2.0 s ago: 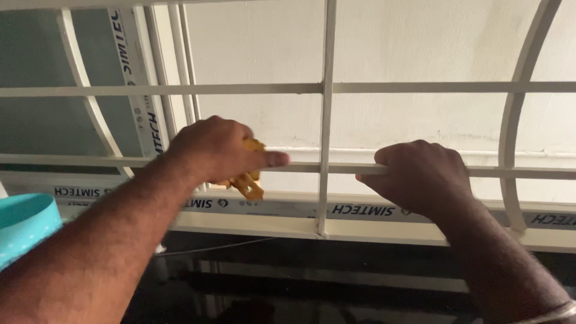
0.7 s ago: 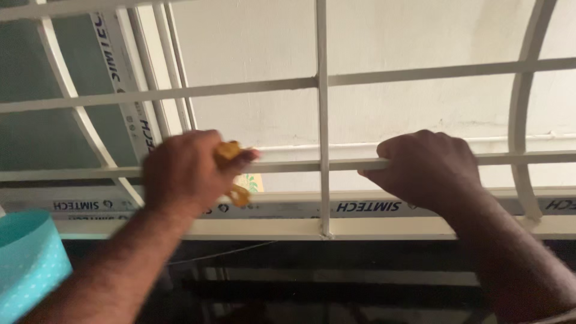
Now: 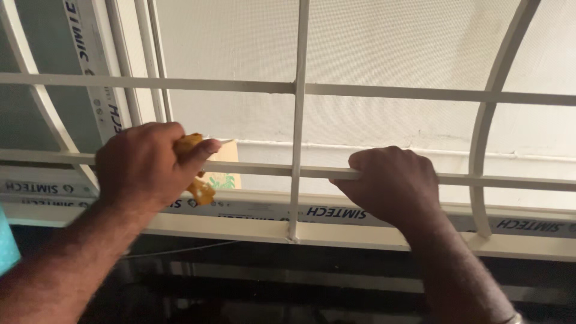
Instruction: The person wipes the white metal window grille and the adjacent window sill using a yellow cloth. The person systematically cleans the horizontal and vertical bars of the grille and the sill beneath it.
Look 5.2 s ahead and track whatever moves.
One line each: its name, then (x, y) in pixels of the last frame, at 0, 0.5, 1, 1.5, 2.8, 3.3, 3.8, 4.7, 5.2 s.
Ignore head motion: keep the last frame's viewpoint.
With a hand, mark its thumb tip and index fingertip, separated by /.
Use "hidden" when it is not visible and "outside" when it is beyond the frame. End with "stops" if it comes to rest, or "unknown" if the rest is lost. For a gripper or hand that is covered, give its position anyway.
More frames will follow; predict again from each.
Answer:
yellow cloth: (194, 167) (222, 177) (273, 170) (178, 163) (291, 177) (244, 168) (194, 175) (195, 174) (272, 179)
left hand: (218, 150)/(178, 156) (238, 178)/(202, 166) (295, 169)/(251, 165) (199, 151)/(159, 158) (318, 169)/(278, 174) (266, 137)/(236, 162) (217, 155)/(184, 159) (219, 156)/(177, 164) (299, 179)/(257, 169)

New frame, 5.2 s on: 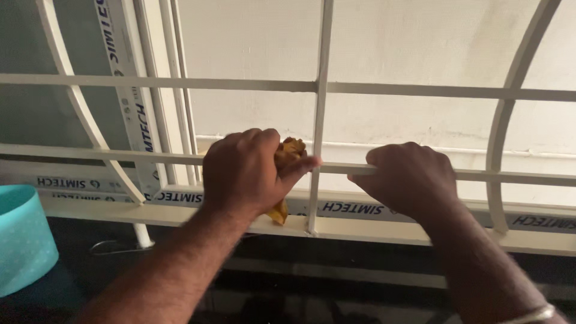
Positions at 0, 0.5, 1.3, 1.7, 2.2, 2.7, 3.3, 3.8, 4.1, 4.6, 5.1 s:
yellow cloth: (287, 169) (226, 169) (238, 167) (285, 185) (226, 170) (296, 183) (230, 172) (235, 180) (217, 177) (268, 189) (265, 189)
left hand: (315, 169)/(273, 160) (249, 149)/(211, 158) (254, 143)/(219, 154) (316, 162)/(274, 171) (246, 140)/(215, 153) (330, 162)/(291, 169) (249, 139)/(211, 154) (257, 154)/(223, 150) (240, 144)/(203, 151) (289, 174)/(251, 159) (290, 154)/(251, 160)
right hand: (353, 180)/(380, 187) (354, 179)/(379, 186) (354, 177)/(380, 185) (356, 181)/(383, 187) (353, 180)/(378, 184) (357, 181)/(380, 183) (358, 175)/(377, 181) (355, 178)/(380, 184) (359, 172)/(378, 182) (352, 180)/(377, 183) (370, 174)/(380, 188)

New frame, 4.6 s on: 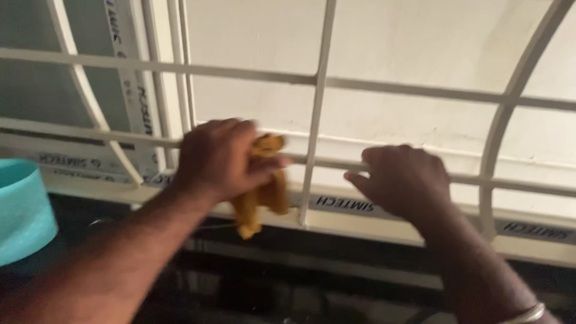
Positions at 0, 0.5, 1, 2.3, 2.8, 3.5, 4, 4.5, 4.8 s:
yellow cloth: (261, 182) (258, 182) (229, 179) (210, 175) (269, 188) (255, 186) (240, 177) (227, 176) (282, 190)
left hand: (282, 168)/(247, 151) (284, 148)/(246, 152) (246, 160)/(212, 150) (229, 144)/(192, 145) (286, 171)/(254, 161) (280, 152)/(241, 151) (258, 162)/(224, 151) (253, 139)/(217, 142) (298, 171)/(265, 161)
right hand: (347, 178)/(372, 183) (366, 173)/(374, 187) (350, 179)/(376, 188) (364, 175)/(372, 185) (351, 179)/(374, 188) (364, 176)/(373, 188) (353, 176)/(376, 185) (370, 176)/(375, 190) (355, 178)/(376, 184)

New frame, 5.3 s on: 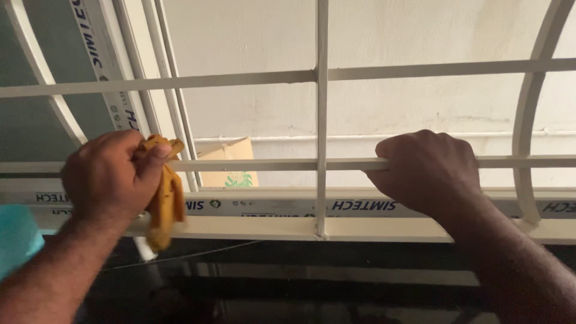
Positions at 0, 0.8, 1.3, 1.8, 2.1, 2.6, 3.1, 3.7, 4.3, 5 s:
yellow cloth: (164, 187) (225, 190) (272, 193) (215, 186) (179, 184) (273, 190) (173, 183) (263, 192) (191, 187) (190, 186)
left hand: (170, 145)/(141, 162) (240, 155)/(204, 158) (303, 153)/(257, 158) (232, 153)/(194, 154) (191, 144)/(155, 156) (293, 172)/(254, 161) (184, 139)/(154, 148) (277, 167)/(242, 160) (207, 139)/(169, 153) (207, 148)/(170, 152)
right hand: (375, 169)/(394, 179) (367, 172)/(393, 178) (380, 167)/(393, 179) (369, 170)/(394, 176) (374, 168)/(390, 178) (371, 167)/(391, 174) (378, 164)/(392, 176) (366, 169)/(389, 173) (377, 163)/(390, 174) (361, 168)/(388, 174)

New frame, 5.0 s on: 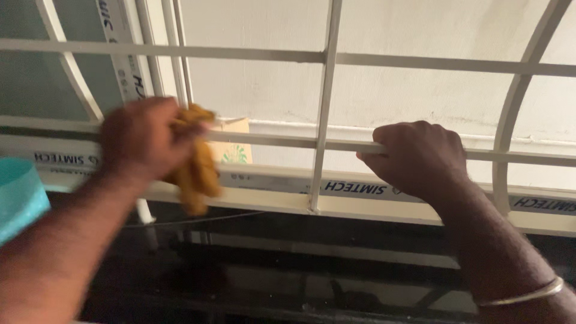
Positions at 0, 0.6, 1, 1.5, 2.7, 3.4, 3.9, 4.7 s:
yellow cloth: (194, 160) (287, 171) (198, 161) (260, 169) (285, 173) (191, 154) (316, 180) (257, 181)
left hand: (215, 124)/(177, 125) (307, 144)/(263, 139) (218, 128)/(182, 123) (286, 132)/(242, 134) (320, 131)/(273, 133) (214, 118)/(174, 128) (346, 139)/(299, 144) (254, 115)/(247, 131)
right hand: (362, 157)/(387, 165) (368, 155)/(387, 165) (367, 156)/(387, 166) (372, 154)/(387, 166) (371, 155)/(387, 164) (363, 156)/(386, 166) (364, 160)/(386, 163) (323, 193)/(370, 116)

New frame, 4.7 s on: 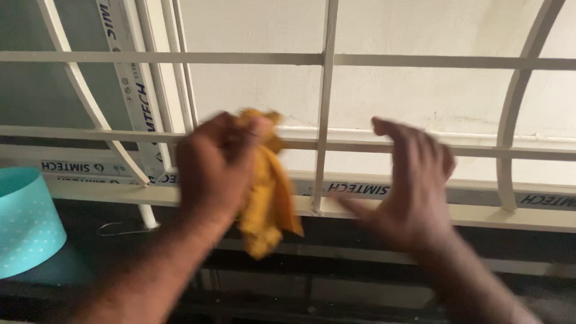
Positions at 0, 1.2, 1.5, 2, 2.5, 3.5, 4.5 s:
yellow cloth: (265, 184) (383, 140) (387, 140) (366, 145) (358, 145) (406, 173) (362, 162)
left hand: (261, 119)/(253, 136) (305, 151)/(245, 157) (305, 150)/(245, 159) (303, 154)/(243, 164) (302, 152)/(242, 160) (302, 154)/(244, 156) (280, 158)/(252, 156)
right hand: (330, 195)/(374, 117) (383, 143)/(389, 117) (374, 166)/(415, 138) (354, 171)/(354, 165) (345, 176)/(359, 135) (379, 165)/(398, 164) (352, 155)/(363, 153)

